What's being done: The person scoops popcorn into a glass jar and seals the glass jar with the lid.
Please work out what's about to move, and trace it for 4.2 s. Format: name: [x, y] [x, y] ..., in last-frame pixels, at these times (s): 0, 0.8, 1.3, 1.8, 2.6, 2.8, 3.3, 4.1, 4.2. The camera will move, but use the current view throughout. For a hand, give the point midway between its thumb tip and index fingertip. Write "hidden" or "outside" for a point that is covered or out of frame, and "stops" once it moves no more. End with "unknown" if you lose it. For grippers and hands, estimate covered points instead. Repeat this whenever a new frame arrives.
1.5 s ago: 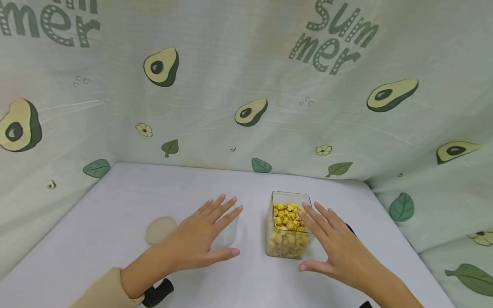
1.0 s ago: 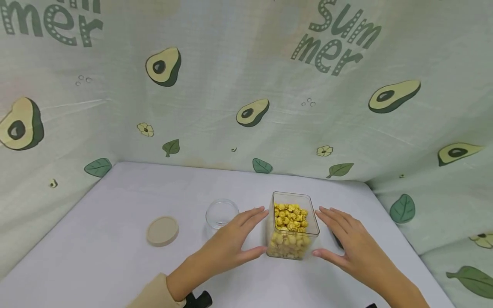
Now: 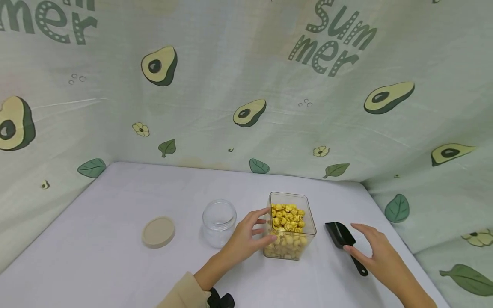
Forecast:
black plastic scoop: [344, 241] [344, 241] [345, 241] [344, 240] [346, 221] [345, 213] [328, 204] [313, 205] [310, 205]
right hand: [353, 240] [359, 258] [359, 261] [360, 261] [370, 240] [370, 232] [356, 213] [338, 202] [334, 203]

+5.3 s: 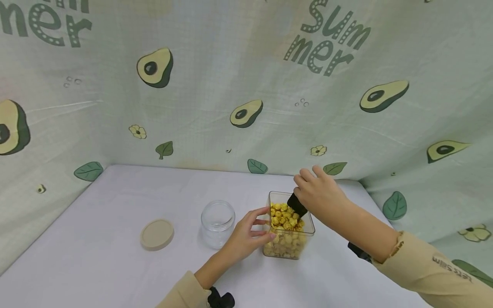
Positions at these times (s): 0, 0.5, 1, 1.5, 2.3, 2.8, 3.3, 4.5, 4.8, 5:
black plastic scoop: [297, 204] [299, 214] [299, 218] [299, 218] [298, 221] [297, 220] [297, 220] [301, 221] [297, 222] [296, 221]
right hand: [314, 196] [315, 202] [317, 215] [317, 214] [314, 224] [313, 225] [312, 224] [323, 224] [316, 225] [315, 225]

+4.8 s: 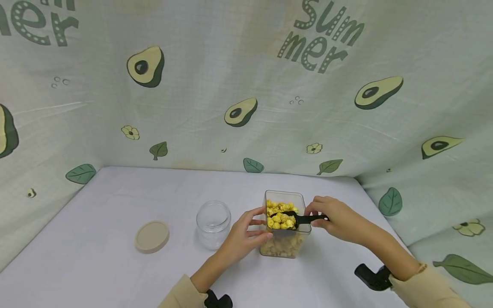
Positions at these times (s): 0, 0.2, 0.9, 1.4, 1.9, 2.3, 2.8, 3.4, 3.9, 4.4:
black plastic scoop: [293, 221] [292, 220] [294, 220] [294, 219] [293, 220] [294, 220] [297, 218] [297, 211] [295, 209] [287, 208]
left hand: [270, 223] [270, 223] [271, 223] [271, 222] [271, 223] [271, 223] [270, 223] [270, 223] [258, 228] [215, 226]

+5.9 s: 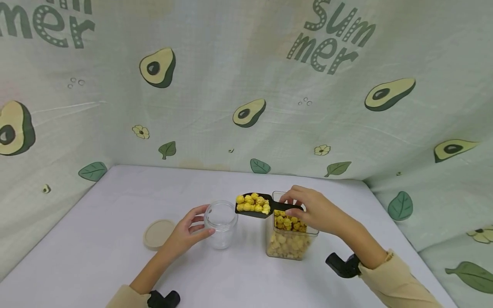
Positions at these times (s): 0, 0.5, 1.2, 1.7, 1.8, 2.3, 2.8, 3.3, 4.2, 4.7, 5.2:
black plastic scoop: [261, 205] [251, 206] [246, 206] [244, 205] [244, 205] [244, 205] [243, 204] [243, 205] [246, 207] [245, 208] [245, 204]
right hand: [286, 212] [274, 212] [266, 208] [265, 206] [265, 205] [263, 203] [261, 202] [263, 204] [268, 209] stops

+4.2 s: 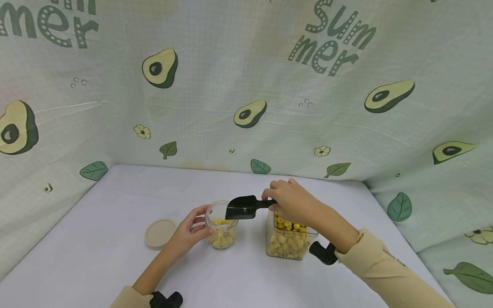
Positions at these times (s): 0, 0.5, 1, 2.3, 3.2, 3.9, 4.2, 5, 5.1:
black plastic scoop: [246, 207] [246, 208] [246, 204] [276, 203] [297, 205] [311, 207] [314, 206] [321, 205] [321, 205]
left hand: [212, 221] [212, 221] [212, 220] [212, 220] [254, 226] [278, 228] [281, 221] stops
right hand: [269, 209] [268, 211] [269, 209] [299, 210] [321, 215] [335, 217] [339, 217] [348, 214] [347, 213]

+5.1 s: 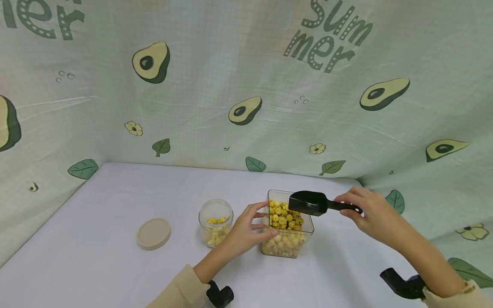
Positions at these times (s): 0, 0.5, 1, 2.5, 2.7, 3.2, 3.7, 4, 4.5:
black plastic scoop: [316, 204] [310, 202] [307, 199] [291, 201] [293, 204] [294, 209] [293, 213] stops
right hand: [342, 212] [336, 204] [335, 197] [311, 199] [313, 200] [319, 203] [315, 208] [311, 209] [310, 214]

